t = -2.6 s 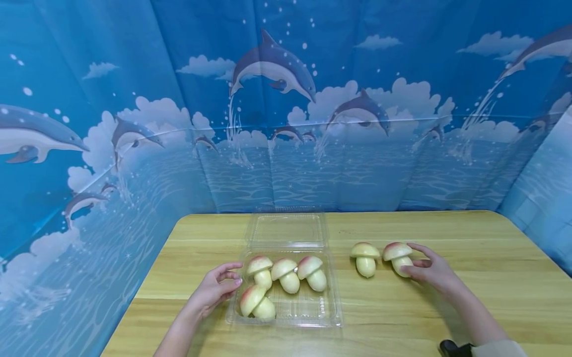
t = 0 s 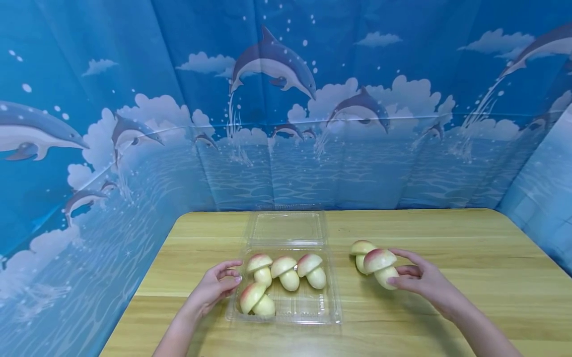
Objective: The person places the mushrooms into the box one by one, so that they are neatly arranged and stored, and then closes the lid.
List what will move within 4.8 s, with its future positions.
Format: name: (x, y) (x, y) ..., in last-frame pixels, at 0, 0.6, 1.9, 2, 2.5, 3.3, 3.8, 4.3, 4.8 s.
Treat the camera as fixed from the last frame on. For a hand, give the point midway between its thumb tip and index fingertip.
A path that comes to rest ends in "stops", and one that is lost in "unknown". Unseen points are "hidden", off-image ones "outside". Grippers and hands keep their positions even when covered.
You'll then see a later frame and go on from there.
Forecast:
cream and pink toy mushroom: (382, 266) (362, 270) (301, 283) (298, 284) (287, 290) (283, 293) (284, 294) (285, 295) (287, 298)
right hand: (398, 264) (378, 267) (316, 278) (312, 280) (300, 286) (296, 289) (297, 290) (298, 292) (297, 297)

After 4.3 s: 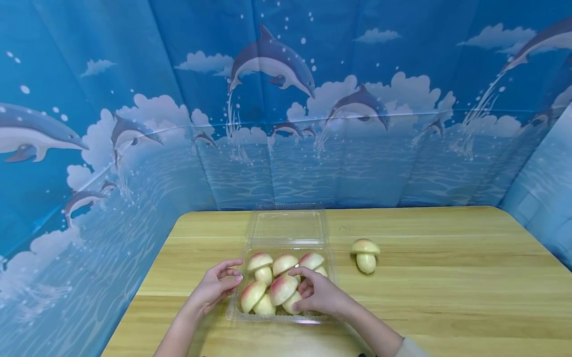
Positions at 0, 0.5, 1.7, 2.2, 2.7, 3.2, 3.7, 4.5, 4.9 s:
right hand: (298, 291) (297, 296) (298, 297) (300, 294) (305, 289) (318, 280) (339, 269) (379, 255) (385, 256)

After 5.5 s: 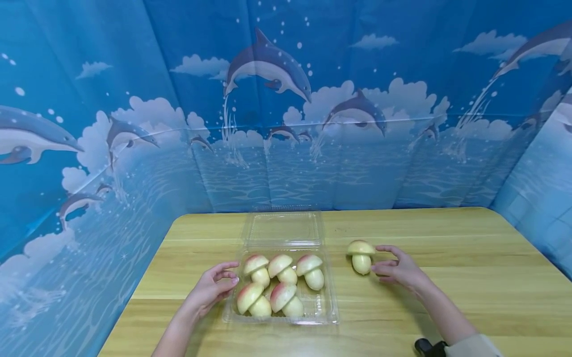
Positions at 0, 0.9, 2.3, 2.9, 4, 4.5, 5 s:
cream and pink toy mushroom: (361, 256) (360, 256) (356, 258) (350, 259) (345, 256) (337, 260) (322, 270)
right hand: (383, 258) (378, 255) (368, 255) (363, 255) (358, 252) (351, 256) (336, 267)

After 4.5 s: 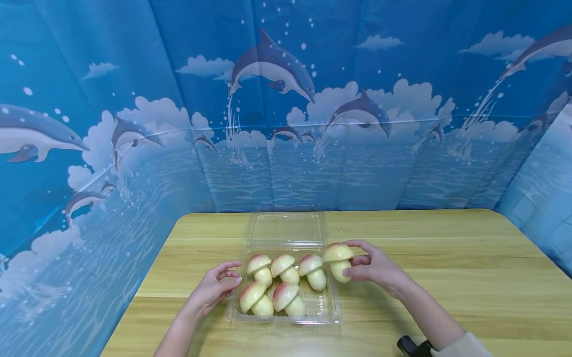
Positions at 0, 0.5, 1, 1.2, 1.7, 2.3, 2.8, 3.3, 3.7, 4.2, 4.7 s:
cream and pink toy mushroom: (339, 261) (324, 270) (319, 276) (317, 280) (314, 285) (312, 289) (312, 293) (314, 297) stops
right hand: (353, 258) (338, 267) (331, 274) (329, 277) (325, 283) (323, 286) (322, 291) (325, 293) (325, 290) (329, 285) (332, 282)

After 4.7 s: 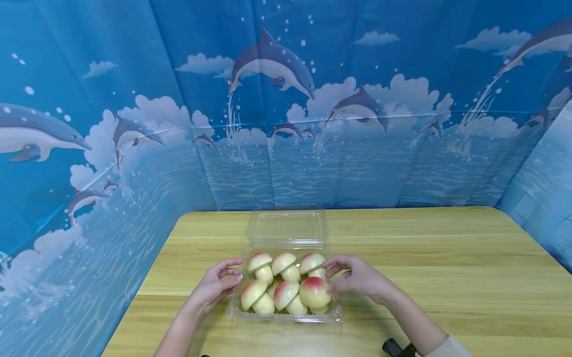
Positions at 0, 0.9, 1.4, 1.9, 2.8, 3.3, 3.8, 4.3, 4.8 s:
clear plastic clamshell box lid: (288, 226) (288, 226) (288, 226) (288, 226) (288, 223) (287, 209) (288, 207) (286, 212) (285, 233)
left hand: (251, 270) (249, 267) (246, 257) (251, 245) (255, 239) (255, 239) (254, 239) (255, 243) (253, 245)
right hand: (333, 278) (343, 257) (345, 249) (342, 243) (340, 239) (341, 237) (340, 241) (340, 244) (341, 246)

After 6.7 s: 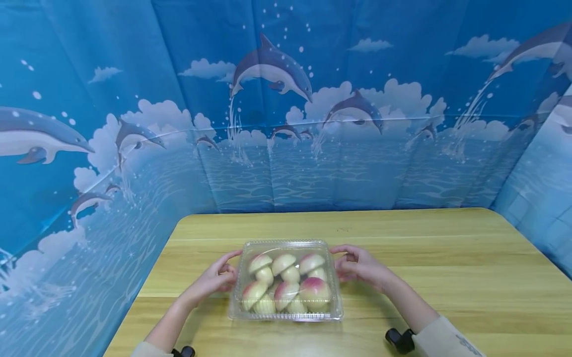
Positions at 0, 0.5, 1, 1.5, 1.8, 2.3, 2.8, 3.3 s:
left hand: (248, 264) (244, 278) (243, 286) (246, 297) (245, 306) stops
right hand: (342, 259) (344, 271) (347, 280) (347, 295) (346, 304) (345, 308) stops

